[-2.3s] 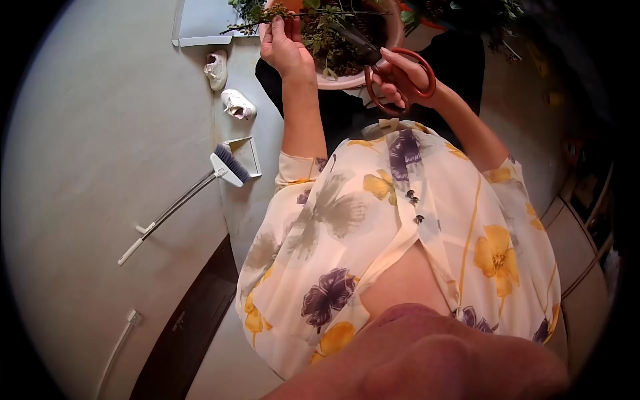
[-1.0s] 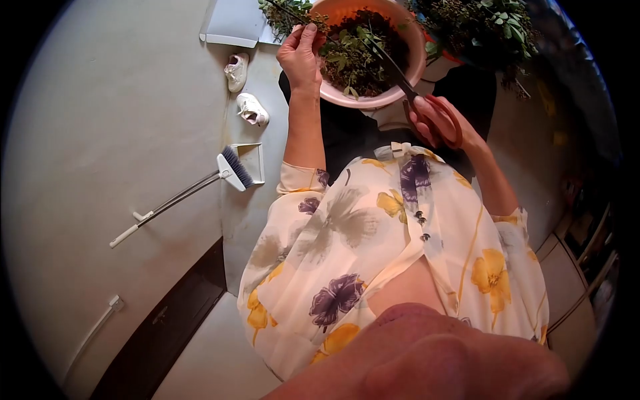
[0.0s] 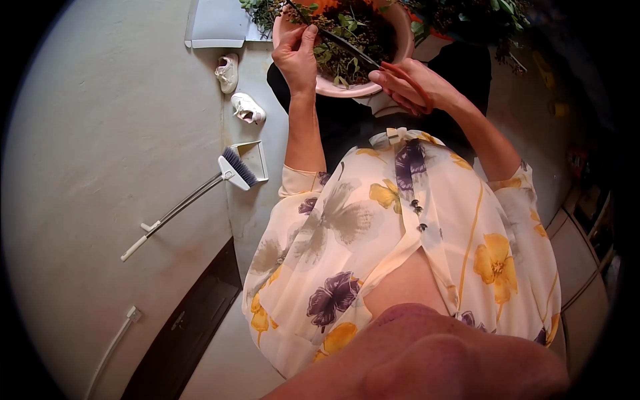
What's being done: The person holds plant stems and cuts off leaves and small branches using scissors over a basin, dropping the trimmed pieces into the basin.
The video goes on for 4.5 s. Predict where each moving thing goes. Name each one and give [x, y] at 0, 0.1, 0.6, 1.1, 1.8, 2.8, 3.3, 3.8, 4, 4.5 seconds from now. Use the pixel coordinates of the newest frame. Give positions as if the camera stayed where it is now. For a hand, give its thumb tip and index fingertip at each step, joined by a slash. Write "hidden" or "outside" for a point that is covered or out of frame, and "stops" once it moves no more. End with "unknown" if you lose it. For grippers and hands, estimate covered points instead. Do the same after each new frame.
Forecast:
red-handled scissors: [381, 68] [379, 69] [389, 62] [390, 60] [391, 57] [390, 59] [394, 61] [400, 61] [398, 63] [373, 55]
long plant stem with leaves and berries: [303, 17] [303, 17] [311, 22] [298, 13] [318, 17] [327, 19] [327, 20] [275, 5] [274, 4] [319, 61]
left hand: [311, 26]/[309, 25] [313, 25]/[311, 24] [318, 27]/[320, 28] [303, 16]/[306, 13] [323, 27]/[318, 24] [328, 28]/[324, 26] [330, 30]/[326, 28] [279, 8]/[286, 4] [268, 5]/[277, 0] [310, 38]/[319, 38]
right hand: [371, 74]/[399, 94] [368, 75]/[398, 96] [378, 64]/[393, 91] [386, 55]/[395, 81] [389, 58]/[407, 87] [382, 60]/[405, 89] [384, 64]/[407, 87] [400, 59]/[409, 85] [397, 59]/[405, 85] [371, 53]/[386, 85]

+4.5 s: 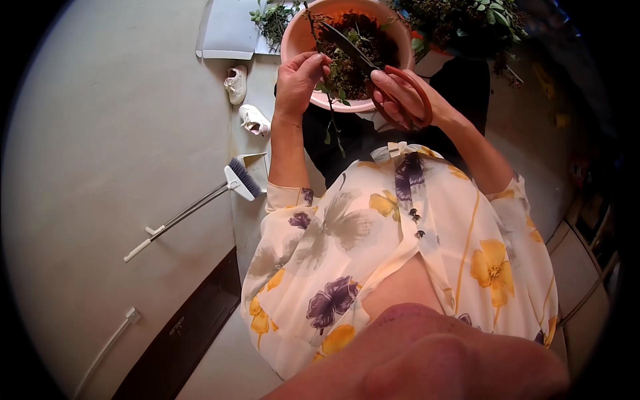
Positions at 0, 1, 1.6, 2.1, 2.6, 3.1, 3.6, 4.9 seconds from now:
red-handled scissors: [374, 71] [377, 69] [390, 80] [387, 63] [391, 59] [394, 60] [400, 74] [409, 89]
long plant stem with leaves and berries: [324, 76] [336, 86] [332, 83] [327, 88] [333, 94] [338, 98] [332, 99] hidden
left hand: [316, 53]/[324, 53] [331, 61]/[337, 61] [330, 57]/[331, 61] [322, 54]/[328, 57] [329, 60]/[334, 63] [335, 67]/[338, 71] [329, 74]/[333, 77] [315, 26]/[312, 23]
right hand: [372, 69]/[386, 99] [378, 68]/[387, 98] [381, 88]/[394, 86] [383, 76]/[396, 57] [390, 71]/[402, 54] [397, 69]/[410, 55] [395, 81]/[409, 92] [410, 89]/[413, 110]

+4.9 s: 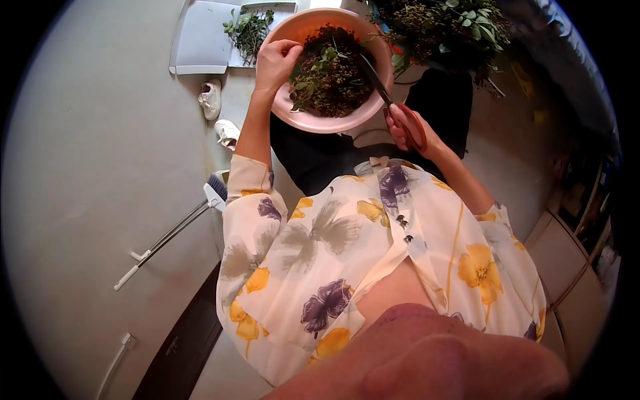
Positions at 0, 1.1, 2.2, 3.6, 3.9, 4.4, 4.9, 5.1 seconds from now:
red-handled scissors: [389, 102] [387, 109] [370, 109] [364, 107] [372, 110] [355, 113] stops
small leafy sprigs: [328, 55] [318, 57] [305, 74] [309, 76] [296, 75] stops
left hand: [298, 43]/[295, 40] [322, 62]/[317, 58] [308, 71]/[308, 66] [311, 71]/[313, 69] [292, 69]/[292, 66] [288, 74]/[289, 70] stops
right hand: [390, 102]/[394, 122] [386, 108]/[390, 126] [371, 107]/[377, 128] [367, 101]/[372, 129] [376, 102]/[375, 129] [353, 112]/[365, 133] stops

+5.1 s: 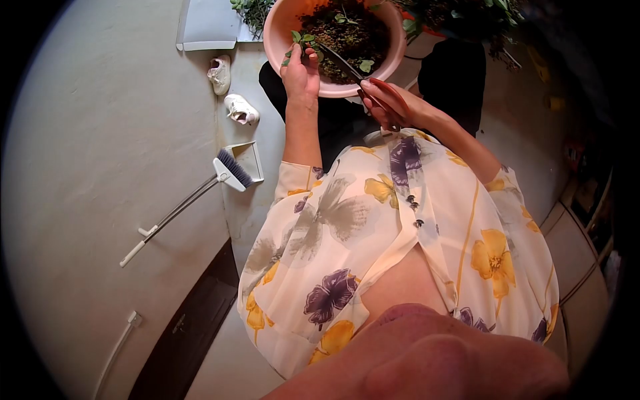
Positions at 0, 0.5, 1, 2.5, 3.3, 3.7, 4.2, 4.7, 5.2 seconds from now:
red-handled scissors: [362, 80] [362, 77] [369, 78] [375, 81] [378, 76] [378, 76] [392, 74] [394, 80] [372, 84]
small leafy sprigs: [302, 44] [304, 44] [303, 47] [318, 75] [322, 79] [311, 79] [292, 71] [291, 55] [299, 62]
left hand: [295, 43]/[297, 38] [297, 43]/[299, 39] [296, 46]/[298, 43] [325, 66]/[323, 67] [323, 74]/[321, 72] [309, 69]/[307, 69] [298, 50]/[285, 53] [294, 30]/[293, 37] [295, 34]/[301, 44]
right hand: [363, 79]/[372, 103] [359, 73]/[373, 100] [365, 79]/[378, 101] [375, 80]/[396, 102] [378, 66]/[390, 94] [380, 70]/[392, 96] [396, 71]/[402, 96] [399, 77]/[403, 103] [367, 82]/[382, 102]

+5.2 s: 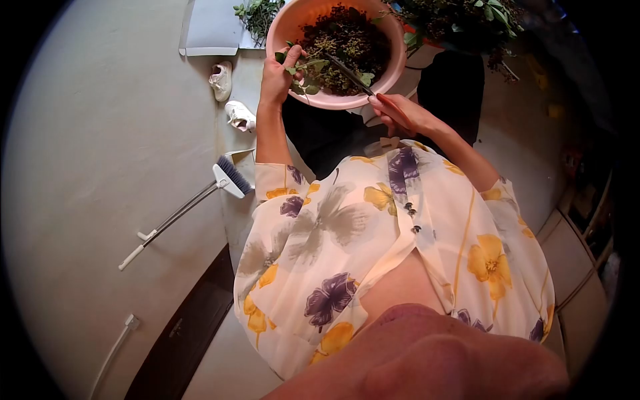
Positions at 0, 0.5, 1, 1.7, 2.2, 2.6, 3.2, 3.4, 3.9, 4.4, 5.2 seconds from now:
red-handled scissors: [372, 94] [370, 89] [370, 89] [394, 99] [401, 100] [403, 105] [403, 99] [404, 99] [410, 94] [418, 85] [430, 82]
left hand: [299, 44]/[304, 53] [307, 52]/[311, 64] [310, 53]/[314, 66] [309, 26]/outside [379, 387]/[445, 373] [429, 336]/[442, 328] [294, 49]/[324, 36] [311, 47]/[334, 31] [284, 88]/[284, 67] [321, 96]/[320, 82] [403, 126]/[414, 95]
right hand: [368, 92]/[381, 112] [365, 89]/[381, 108] [366, 95]/[380, 110] [394, 101]/[400, 121] [403, 102]/[406, 123] [403, 108]/[403, 122] [406, 99]/[409, 121] [407, 99]/[409, 122] [416, 90]/[413, 113] [423, 82]/[419, 104] [434, 80]/[427, 98]

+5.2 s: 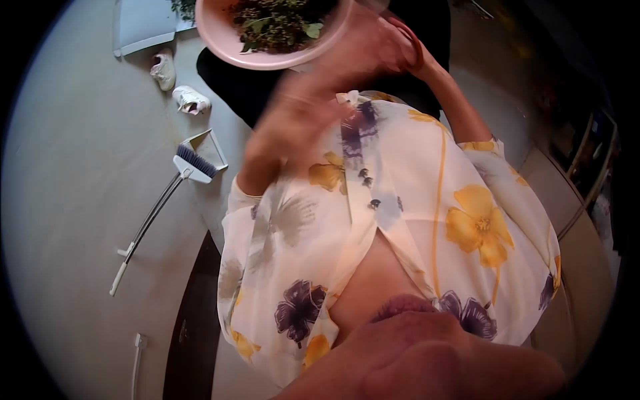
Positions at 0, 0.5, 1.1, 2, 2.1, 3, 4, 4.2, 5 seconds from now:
red-handled scissors: [378, 20] [373, 22] [366, 22] outside outside outside [342, 4] outside [321, 29]
left hand: [343, 71]/[352, 31] [259, 86]/[255, 79] [173, 62]/[168, 60] [212, 8]/outside [273, 14]/outside [348, 78]/[341, 78] [388, 78]/[385, 74] [334, 74]/[326, 76] [232, 30]/[234, 27]
right hand: [382, 17]/[378, 38] [378, 23]/[378, 45] [370, 21]/[373, 43] outside/[362, 16] outside/[358, 18] outside/[355, 15] [346, 2]/[353, 23] outside/[353, 20] [324, 30]/[345, 53]

